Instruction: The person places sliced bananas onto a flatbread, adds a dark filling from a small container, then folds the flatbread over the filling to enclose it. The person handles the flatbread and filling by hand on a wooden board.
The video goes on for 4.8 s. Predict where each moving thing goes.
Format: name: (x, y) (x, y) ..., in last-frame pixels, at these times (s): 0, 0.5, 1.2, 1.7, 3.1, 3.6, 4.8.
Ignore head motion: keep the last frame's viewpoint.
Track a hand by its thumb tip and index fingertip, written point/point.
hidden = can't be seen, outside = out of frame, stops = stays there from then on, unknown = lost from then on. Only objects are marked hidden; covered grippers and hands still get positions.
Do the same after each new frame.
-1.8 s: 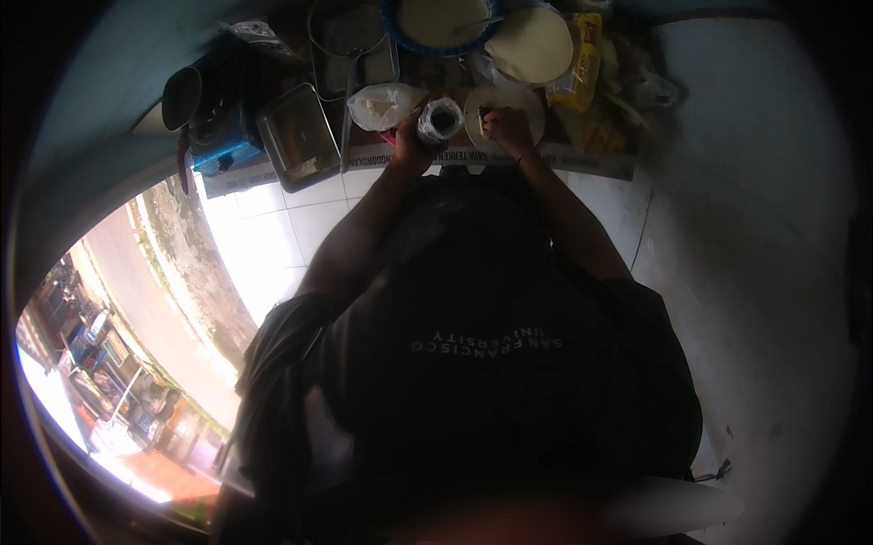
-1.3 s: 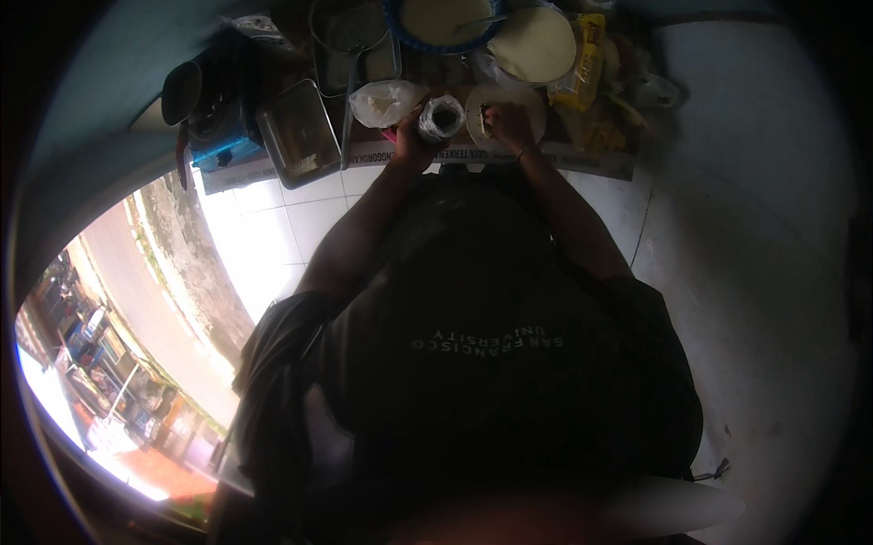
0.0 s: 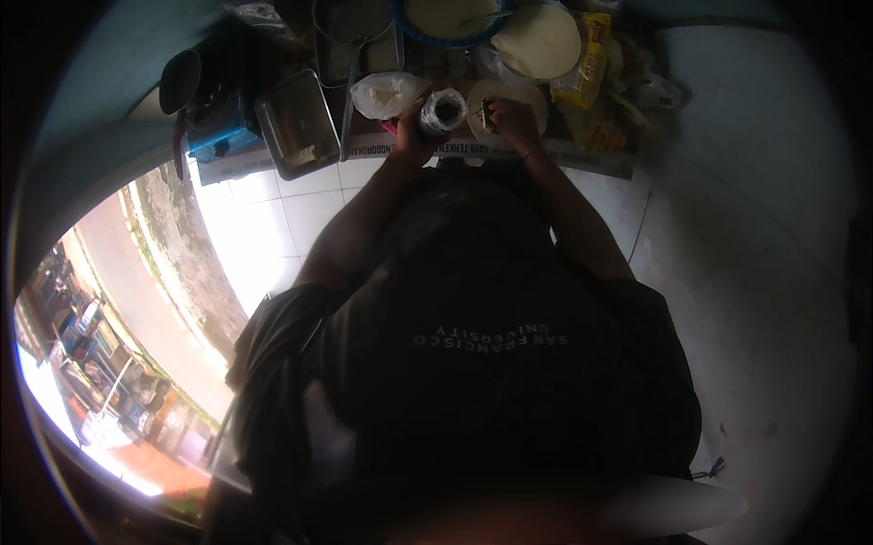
clear plastic bag of dark filling: (442, 113) (439, 116) (435, 120) (434, 121) (435, 133) (435, 134) (486, 125)
left hand: (453, 133)/(439, 100) (450, 133)/(437, 101) (439, 133)/(434, 109) (438, 134)/(429, 107) (443, 150)/(432, 122) (444, 147)/(433, 121) (466, 108)/(495, 90)
right hand: (490, 118)/(490, 112) (483, 148)/(479, 144) (472, 145)/(484, 146) (477, 144)/(481, 138) (515, 136)/(522, 121) (496, 126)/(502, 119) (518, 137)/(513, 115)

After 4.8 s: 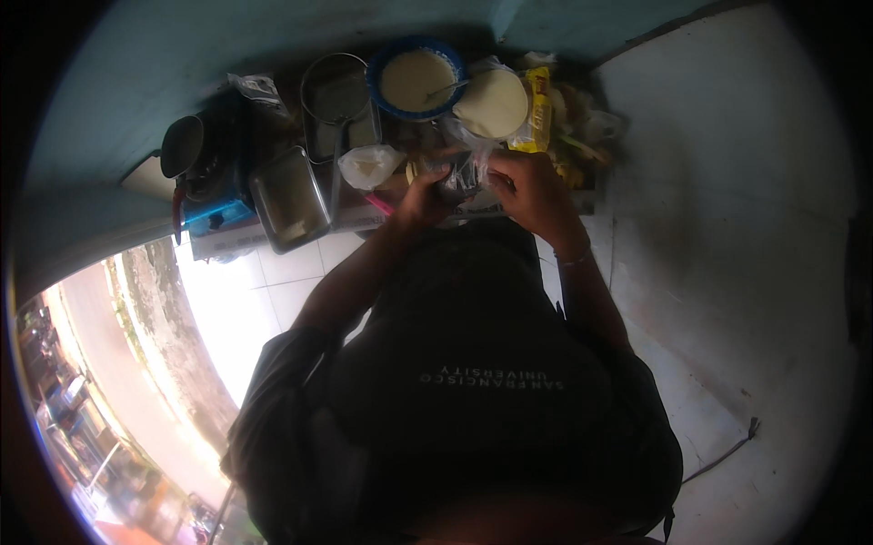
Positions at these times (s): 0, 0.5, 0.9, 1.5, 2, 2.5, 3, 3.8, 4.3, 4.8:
clear plastic bag of dark filling: (460, 177) (463, 191) (464, 203) (452, 189) (436, 188) (423, 206) (429, 207) (426, 220) stops
left hand: (441, 166)/(463, 150) (444, 178)/(461, 163) (442, 186)/(460, 175) (431, 177)/(447, 167) (410, 184)/(426, 176) (392, 206)/(412, 193) (398, 209)/(416, 194) (397, 221)/(411, 209) stops
right hand: (488, 178)/(482, 161) (478, 191)/(479, 187) (482, 197)/(478, 197) (470, 166)/(469, 158) (472, 161)/(474, 154) (461, 180)/(462, 174) (453, 173)/(453, 168) (453, 169)/(452, 165) (459, 186)/(456, 182) (460, 183)/(458, 181)

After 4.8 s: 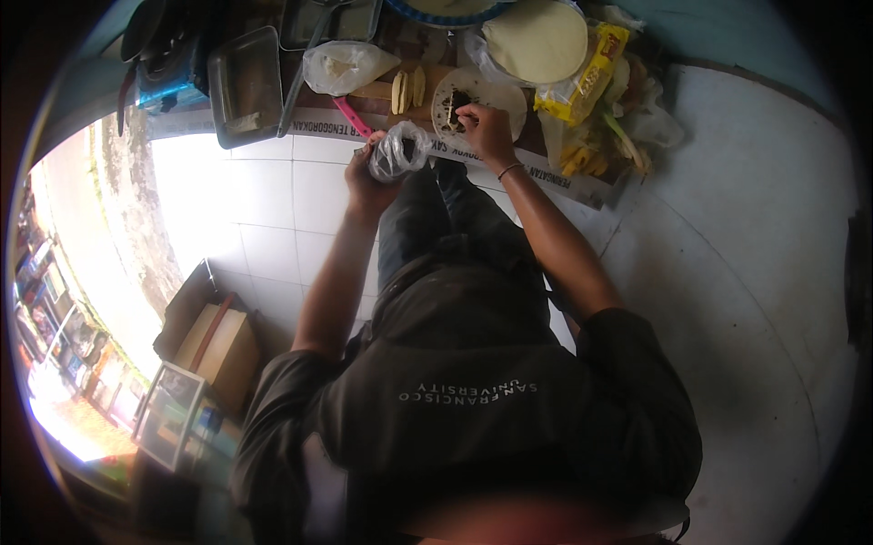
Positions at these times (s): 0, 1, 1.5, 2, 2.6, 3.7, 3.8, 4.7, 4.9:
clear plastic bag of dark filling: (400, 151) (412, 143) (419, 137) (436, 137) (445, 137) (426, 135) (426, 134) (401, 133) (403, 132)
left hand: (359, 144)/(382, 134) (371, 137)/(397, 125) (378, 127)/(405, 118) (412, 123)/(428, 112) (425, 120)/(442, 113) (393, 127)/(412, 118) (391, 129)/(410, 120) (360, 128)/(380, 115) (360, 129)/(381, 116)
right hand: (460, 114)/(458, 110) (463, 103)/(463, 90) (453, 124)/(447, 116) (449, 137)/(447, 136) (458, 136)/(458, 140) (465, 105)/(468, 97) (463, 105)/(465, 97) (453, 105)/(452, 98) (453, 111)/(452, 105)

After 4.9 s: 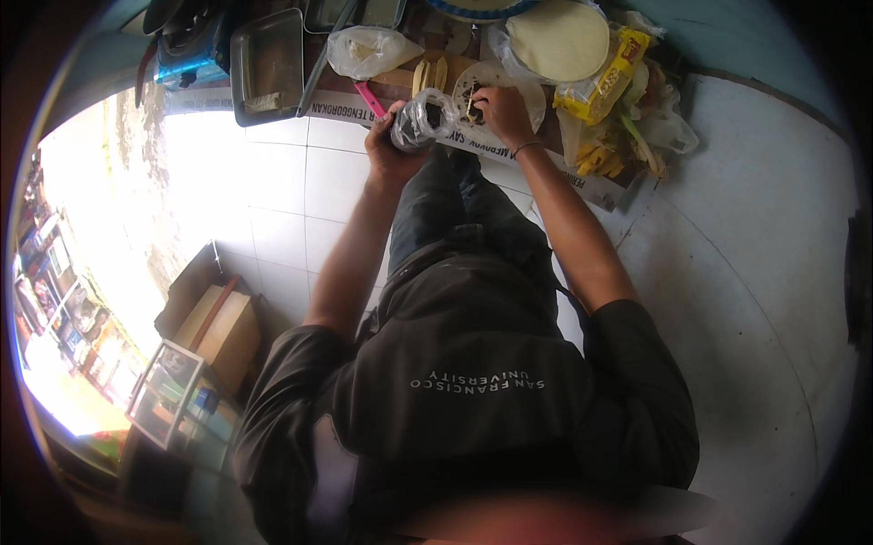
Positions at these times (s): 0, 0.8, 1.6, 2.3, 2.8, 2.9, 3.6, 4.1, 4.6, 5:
clear plastic bag of dark filling: (423, 120) (425, 117) (430, 116) (447, 110) (449, 111) (450, 112) (452, 105) (433, 122) stops
left hand: (380, 114)/(402, 103) (381, 111)/(403, 100) (387, 108)/(411, 100) (401, 100)/(431, 90) (417, 98)/(441, 91) (420, 98)/(441, 91) (414, 96)/(434, 91) (397, 112)/(423, 106) (398, 114)/(422, 110) (398, 119)/(418, 115)
right hand: (473, 104)/(472, 98) (478, 89)/(476, 84) (475, 107)/(474, 102) (483, 94)/(481, 81) (462, 102)/(461, 103) (461, 108)/(461, 107) (480, 94)/(480, 86) (478, 97)/(481, 92) (476, 94)/(477, 88) (475, 103)/(474, 97)

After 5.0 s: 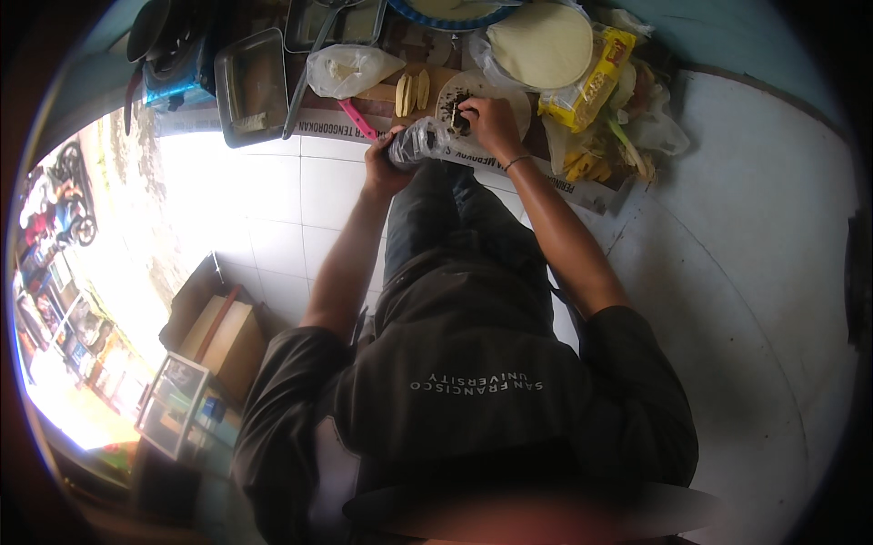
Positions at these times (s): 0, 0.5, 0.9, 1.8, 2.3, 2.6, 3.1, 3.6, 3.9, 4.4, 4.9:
clear plastic bag of dark filling: (419, 142) (421, 145) (422, 145) (423, 105) (432, 48) (442, 39) stops
left hand: (383, 134)/(403, 128) (386, 136)/(407, 130) (388, 134)/(409, 128) (403, 98)/(424, 88) (418, 116)/(424, 108) (443, 136)/(440, 126) (439, 139)/(435, 131) (449, 133)/(439, 125) (444, 133)/(447, 122) (436, 120)/(433, 110) (451, 122)/(453, 99)
right hand: (460, 112)/(459, 106) (465, 116)/(462, 110) (468, 112)/(464, 103) (430, 110)/(440, 93) (440, 56)/(445, 53) (465, 62)/(473, 39) (506, 158)/(527, 150) (501, 150)/(507, 149) (501, 145)/(519, 140) (497, 145)/(499, 141) (496, 146)/(497, 142)

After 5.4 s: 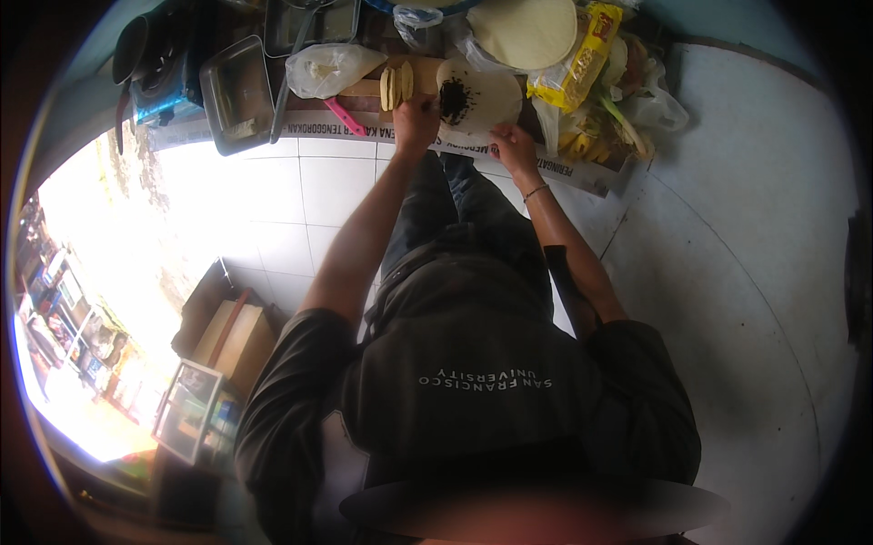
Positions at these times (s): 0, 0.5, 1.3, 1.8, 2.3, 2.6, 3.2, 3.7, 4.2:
left hand: (435, 103)/(433, 98) (439, 102)/(436, 97) (428, 103)/(425, 97) (429, 102)/(426, 96) (430, 102)/(426, 96) (430, 102)/(425, 97) (430, 104)/(424, 96) (425, 128)/(425, 115) (437, 132)/(435, 127)
right hand: (489, 132)/(490, 129) (485, 136)/(491, 128) (441, 120)/(441, 82) (443, 119)/(441, 85) (442, 117)/(444, 85) (454, 101)/(460, 74) (455, 93)/(458, 86) (480, 109)/(483, 92) (479, 151)/(483, 124)

